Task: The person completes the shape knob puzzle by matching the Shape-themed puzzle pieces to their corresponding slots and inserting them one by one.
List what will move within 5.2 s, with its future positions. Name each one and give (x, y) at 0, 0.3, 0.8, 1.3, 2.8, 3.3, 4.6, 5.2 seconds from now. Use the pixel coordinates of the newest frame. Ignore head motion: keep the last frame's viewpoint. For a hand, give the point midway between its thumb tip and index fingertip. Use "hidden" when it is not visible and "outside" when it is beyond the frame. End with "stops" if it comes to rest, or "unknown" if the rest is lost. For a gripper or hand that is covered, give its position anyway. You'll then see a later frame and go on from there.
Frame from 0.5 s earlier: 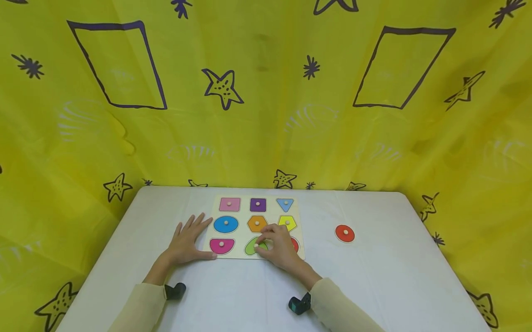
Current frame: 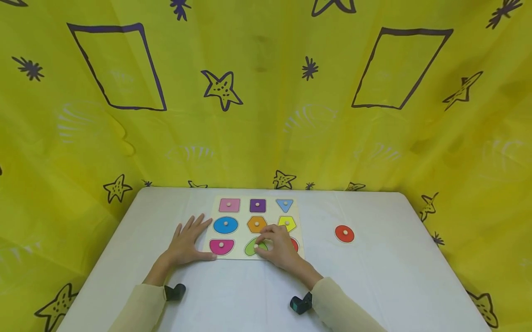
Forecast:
red circle puzzle piece with knob: (344, 233) (344, 233) (344, 233) (344, 233) (344, 233) (344, 233) (343, 232) (339, 221)
right hand: (259, 248) (262, 243) (289, 231) (325, 224) (349, 232) (350, 234) (350, 233) (344, 223)

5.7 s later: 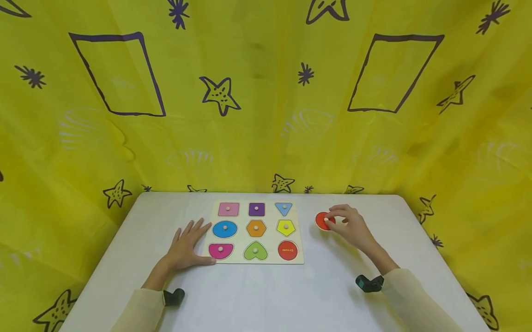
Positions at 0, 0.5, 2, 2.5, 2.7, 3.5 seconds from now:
red circle puzzle piece with knob: (325, 221) (304, 230) (287, 249) stops
right hand: (330, 222) (309, 230) (292, 250) (291, 251) unknown

